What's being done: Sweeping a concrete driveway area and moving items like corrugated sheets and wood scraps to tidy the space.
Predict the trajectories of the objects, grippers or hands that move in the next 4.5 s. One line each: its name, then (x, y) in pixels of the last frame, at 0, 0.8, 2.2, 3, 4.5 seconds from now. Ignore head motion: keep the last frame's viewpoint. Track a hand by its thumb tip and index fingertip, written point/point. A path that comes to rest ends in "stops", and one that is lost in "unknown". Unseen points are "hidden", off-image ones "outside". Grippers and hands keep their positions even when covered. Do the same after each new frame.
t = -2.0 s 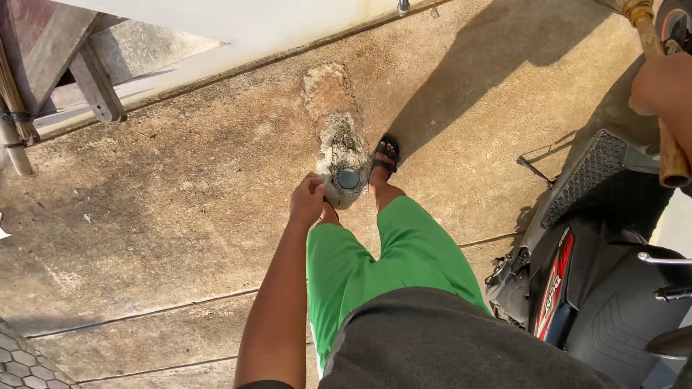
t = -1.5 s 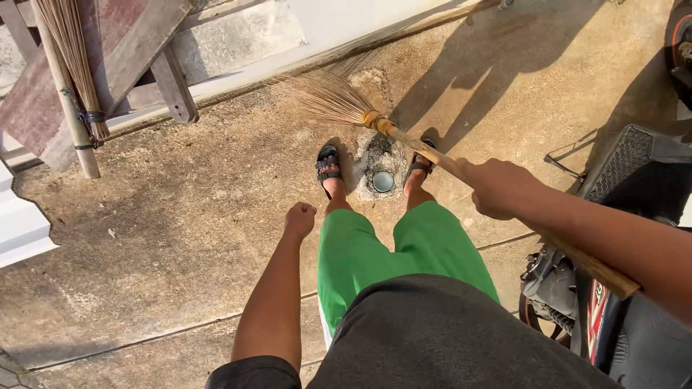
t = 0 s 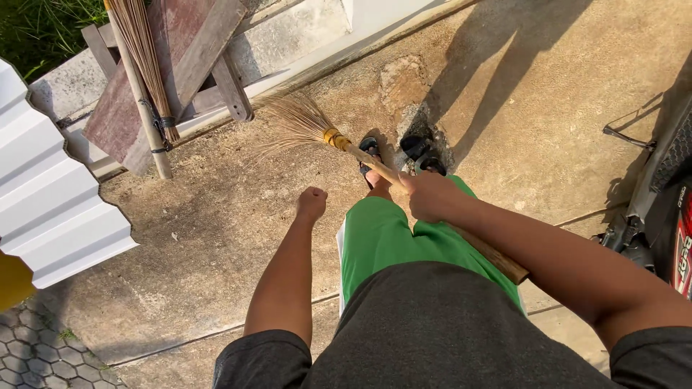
stick broom with bamboo handle and yellow binding: (371, 162) (503, 192) (521, 229) (548, 356) outside
left hand: (326, 194)/(322, 195) (372, 214)/(365, 215) (441, 228)/(432, 221) (464, 214)/(463, 210) outside
right hand: (422, 201)/(408, 173) (526, 226)/(522, 222) (537, 269)/(535, 260) (516, 380)/(517, 368) outside

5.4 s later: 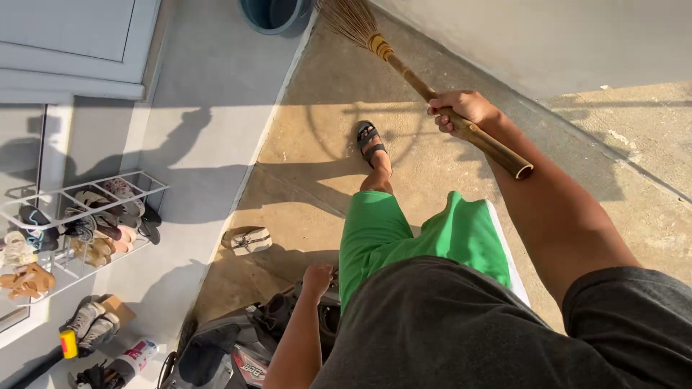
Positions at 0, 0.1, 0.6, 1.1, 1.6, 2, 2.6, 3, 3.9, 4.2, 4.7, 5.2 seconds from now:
stick broom with bamboo handle and yellow binding: (409, 76) (407, 65) (534, 208) (506, 145) (655, 292) (672, 288) outside (685, 308) (638, 311) (470, 179) (562, 262) (408, 130)
left hand: (330, 266)/(329, 264) (304, 241)/(302, 241) (315, 114)/(316, 117) (305, 142)/(305, 145) (420, 217)/(417, 218) (505, 204)/(498, 197) (487, 213)/(479, 208) (460, 219)/(455, 218) (416, 231)/(413, 233) (373, 230)/(371, 231) (295, 189)/(293, 190) (323, 179)/(323, 180)
right hand: (435, 101)/(438, 107) (429, 94)/(433, 102) (537, 241)/(531, 249) (521, 180)/(520, 182) (631, 331)/(624, 320) (633, 307)/(631, 302) (677, 323)/(668, 318) outside/(679, 350) (656, 350)/(645, 356) (490, 221)/(482, 223) (555, 280)/(550, 287) (438, 161)/(435, 164)

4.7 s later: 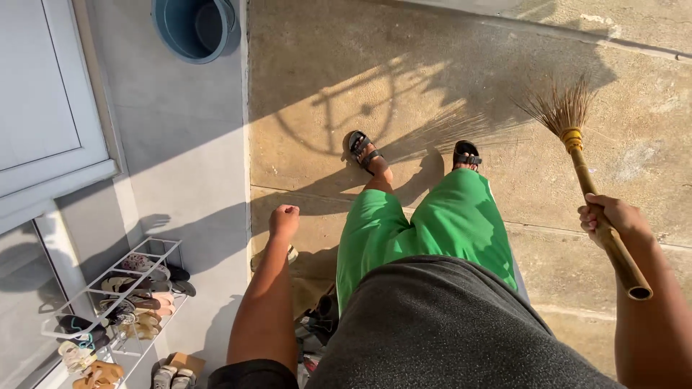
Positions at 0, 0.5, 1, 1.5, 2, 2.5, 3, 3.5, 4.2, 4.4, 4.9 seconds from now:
stick broom with bamboo handle and yellow binding: (583, 175) (384, 112) (359, 51) (329, 76) (405, 139) (345, 170) (280, 201) (574, 242) (653, 275) (643, 275) (435, 229)
left hand: (299, 206)/(297, 208) (321, 187)/(321, 187) (335, 244)/(337, 246) (473, 169)/(476, 170) (558, 155)/(558, 151) (609, 111)/(610, 101) (530, 155)/(529, 150) (643, 160)/(645, 153) (659, 155)/(660, 146) (665, 161)/(664, 152) (616, 203)/(615, 196)
right hand: (582, 195)/(580, 204) (426, 133)/(424, 135) (419, 78)/(414, 61) (382, 32)/(349, 33) (433, 77)/(401, 94) (353, 127)/(344, 129) (297, 156)/(273, 180) (576, 207)/(547, 223) (645, 250)/(618, 257) (640, 252)/(612, 259) (468, 200)/(441, 208)

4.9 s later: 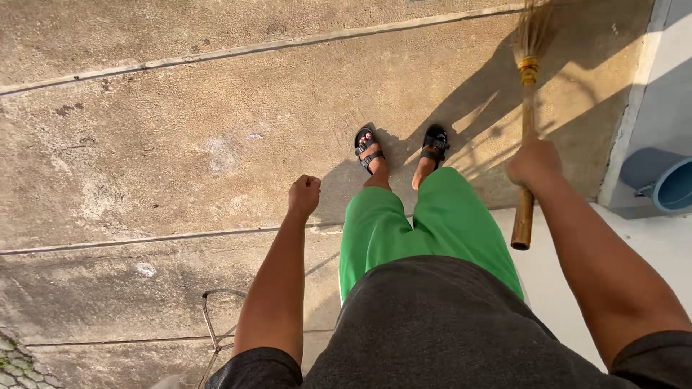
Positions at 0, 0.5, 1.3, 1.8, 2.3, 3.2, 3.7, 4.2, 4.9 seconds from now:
stick broom with bamboo handle and yellow binding: (529, 110) (574, 144) outside (669, 119) (609, 118) (402, 163) (369, 127) (300, 56) outside
left hand: (318, 180)/(318, 183) (346, 171)/(343, 174) (457, 139)/(447, 140) (469, 136)/(458, 137) (425, 155)/(417, 154) (269, 217)/(271, 220) (265, 197)/(266, 197) (246, 218)/(249, 221) (168, 125)/(174, 129)
right hand: (514, 166)/(530, 141) (607, 225)/(607, 185) outside outside (635, 189)/(636, 154) (433, 234)/(436, 206) (368, 174)/(368, 164) (340, 117)/(342, 108) (271, 25)/outside

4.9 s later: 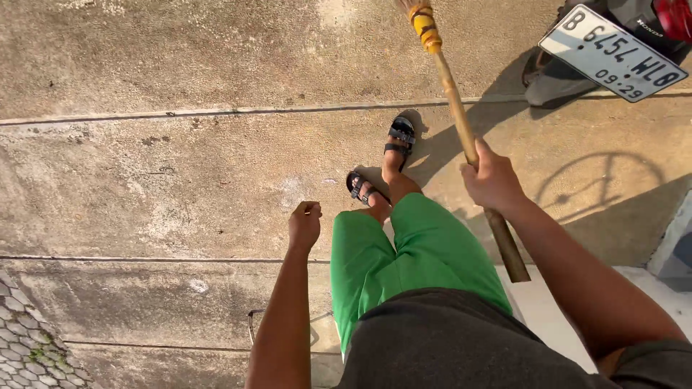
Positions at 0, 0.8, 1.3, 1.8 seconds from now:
stick broom with bamboo handle and yellow binding: (451, 90) (456, 1) (297, 7) (309, 6)
left hand: (317, 210)/(317, 210) (193, 137)/(198, 141) (214, 136)/(217, 141) (207, 66)/(211, 73)
right hand: (464, 168)/(470, 139) (425, 88)/(456, 55) (323, 102)/(339, 52) (333, 69)/(333, 48)

